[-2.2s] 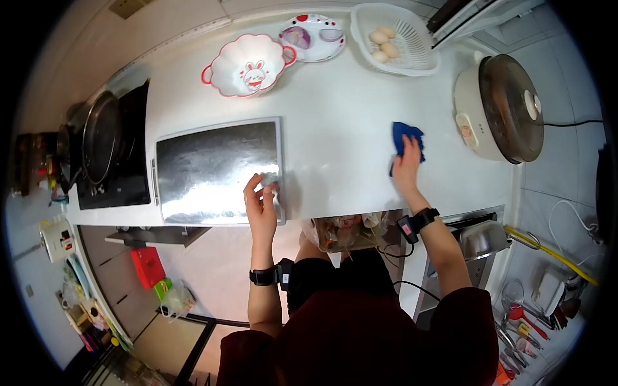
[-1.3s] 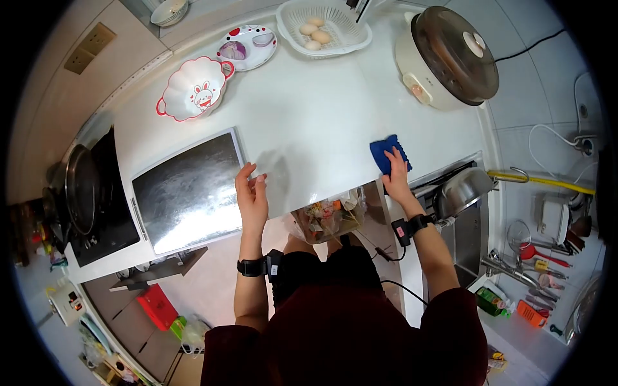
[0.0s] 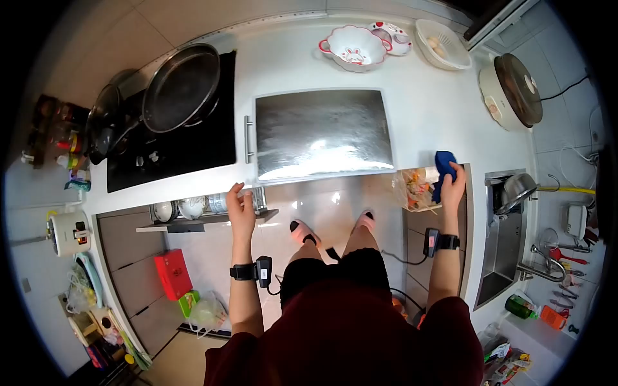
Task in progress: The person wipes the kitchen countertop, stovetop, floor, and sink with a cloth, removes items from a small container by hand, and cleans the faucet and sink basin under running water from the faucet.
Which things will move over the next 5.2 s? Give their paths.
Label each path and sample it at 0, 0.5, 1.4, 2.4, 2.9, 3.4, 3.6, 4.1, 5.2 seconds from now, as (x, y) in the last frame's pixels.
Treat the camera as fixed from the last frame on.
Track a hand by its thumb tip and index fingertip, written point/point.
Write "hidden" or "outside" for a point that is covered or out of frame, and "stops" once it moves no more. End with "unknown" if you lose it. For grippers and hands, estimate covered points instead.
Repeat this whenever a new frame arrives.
blue cleaning cloth: (444, 170) (272, 174) (372, 95) (369, 100) (343, 74) (393, 203) (382, 195) (404, 140) (397, 68)
stainless steel cutting board: (323, 135) (323, 135) (321, 139) (318, 139) (319, 138) (321, 141) (324, 141) (325, 113) (338, 109)
left hand: (247, 190)/(240, 181) (258, 160)/(255, 153) (271, 157)/(258, 143) (290, 179)/(266, 150) (255, 164)/(242, 156) (250, 150)/(245, 157) (253, 151)/(249, 157) (257, 122)/(250, 127) (293, 163)/(269, 137)
right hand: (448, 174)/(450, 162) (281, 188)/(274, 180) (376, 106)/(372, 93) (374, 88)/(382, 80) (345, 63)/(351, 55) (391, 196)/(385, 189) (382, 185)/(381, 179) (411, 136)/(402, 123) (395, 76)/(387, 68)

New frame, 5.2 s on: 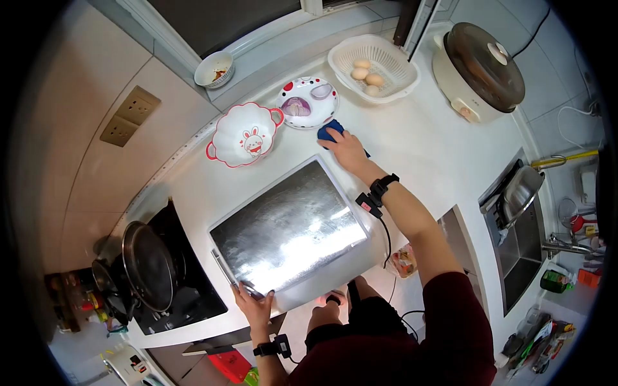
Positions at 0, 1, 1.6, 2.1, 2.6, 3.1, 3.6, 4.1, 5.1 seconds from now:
blue cleaning cloth: (332, 133) (321, 266) (213, 325) (256, 300) (375, 241) (246, 311) (196, 325) (172, 330) (143, 337)
stainless steel cutting board: (288, 228) (275, 231) stops
left hand: (272, 292)/(240, 281) (245, 296)/(225, 287) (244, 362)/(233, 359) (247, 345)/(238, 340) (267, 322)/(255, 314) (247, 352)/(234, 348) (220, 369)/(210, 365) (208, 369)/(201, 364) (155, 361)/(150, 358)
right hand: (333, 146)/(321, 141) (321, 279)/(309, 268) (226, 333)/(213, 330) (267, 301)/(252, 297) (377, 245)/(377, 231) (264, 316)/(245, 314) (205, 329)/(193, 328) (180, 334)/(169, 332) (149, 342)/(140, 339)

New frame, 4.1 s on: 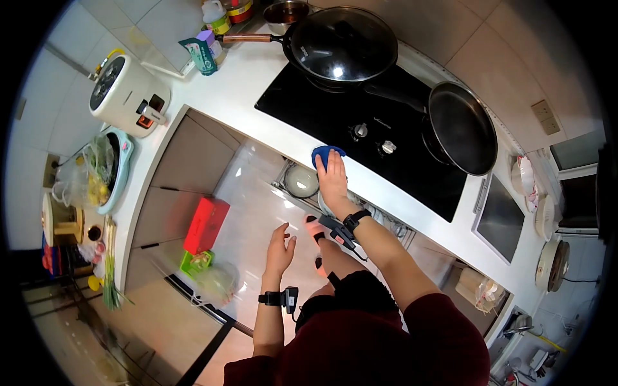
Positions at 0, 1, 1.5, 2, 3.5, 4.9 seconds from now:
blue cleaning cloth: (327, 156) (213, 103) (225, 87) (250, 82) (397, 176) (392, 133)
left hand: (293, 235)/(286, 221) (193, 141)/(190, 129) (193, 121)/(194, 109) (204, 128)/(205, 116) (316, 137)/(322, 129) (358, 136)/(359, 127)
right hand: (323, 170)/(319, 152) (209, 117)/(205, 101) (222, 91)/(229, 78) (246, 94)/(248, 83) (394, 182)/(400, 170) (396, 142)/(394, 128)

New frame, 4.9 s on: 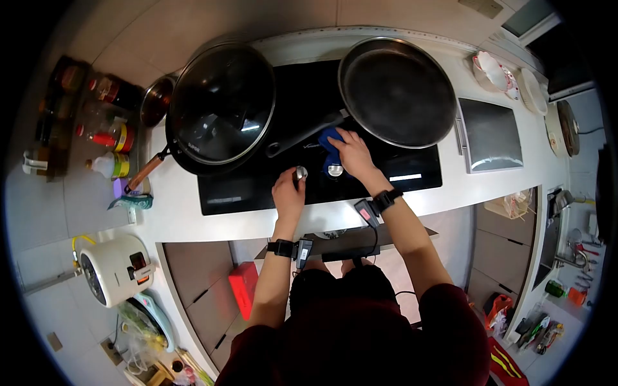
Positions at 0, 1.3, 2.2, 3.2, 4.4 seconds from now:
blue cleaning cloth: (331, 144) (429, 158) (274, 173) (353, 196) (427, 173)
left hand: (302, 176)/(295, 166) (323, 193)/(321, 186) (215, 225)/(212, 217) (247, 207)/(245, 198) (355, 188)/(354, 180)
right hand: (341, 148)/(330, 136) (434, 160)/(437, 144) (274, 162)/(275, 145) (350, 200)/(351, 180) (427, 174)/(430, 157)

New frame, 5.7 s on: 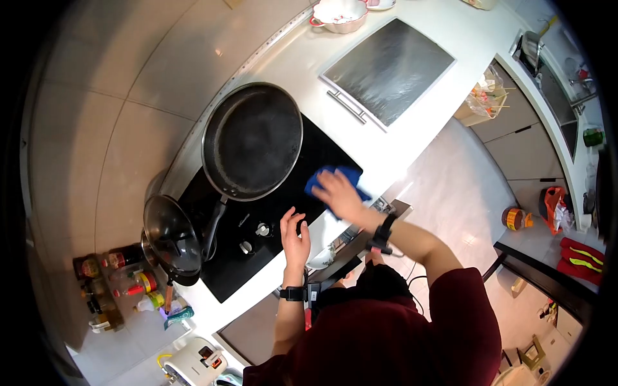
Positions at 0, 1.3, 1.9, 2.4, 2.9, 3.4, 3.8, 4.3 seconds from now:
blue cleaning cloth: (333, 182) (344, 223) (433, 124) (452, 108) (520, 67) (538, 107) (570, 177) (574, 184)
left hand: (304, 220)/(303, 213) (335, 218)/(338, 212) (444, 140)/(445, 138) (465, 88)/(466, 87) (492, 71)/(493, 72) (534, 103)/(534, 104) (556, 122)/(556, 123) (569, 135)/(569, 136)
right hand: (326, 196)/(316, 186) (346, 227)/(334, 221) (436, 127)/(432, 119) (453, 104)/(449, 94) (523, 74)/(528, 66) (537, 122)/(545, 108) (567, 191)/(576, 183) (572, 182)/(578, 185)

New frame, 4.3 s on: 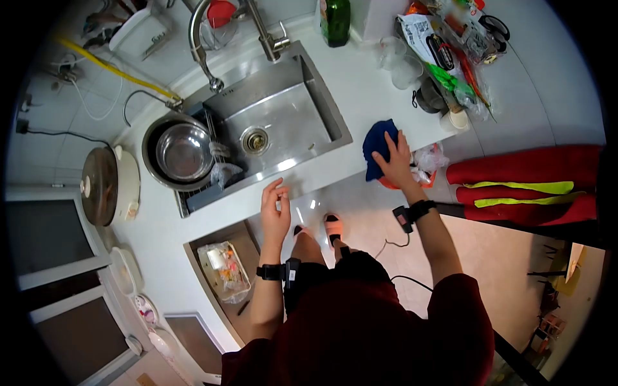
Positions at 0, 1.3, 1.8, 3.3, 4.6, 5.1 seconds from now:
blue cleaning cloth: (380, 146) (305, 57) (333, 96) (269, 251) (306, 219) (283, 216)
left hand: (284, 191)/(287, 187) (276, 122)/(279, 121) (303, 117)/(307, 116) (262, 296)/(262, 292) (288, 259)/(286, 255) (291, 252)/(289, 248)
right hand: (374, 152)/(387, 130) (295, 57)/(289, 46) (345, 102)/(334, 87) (291, 251)/(274, 250) (300, 218)/(303, 209) (287, 218)/(278, 218)

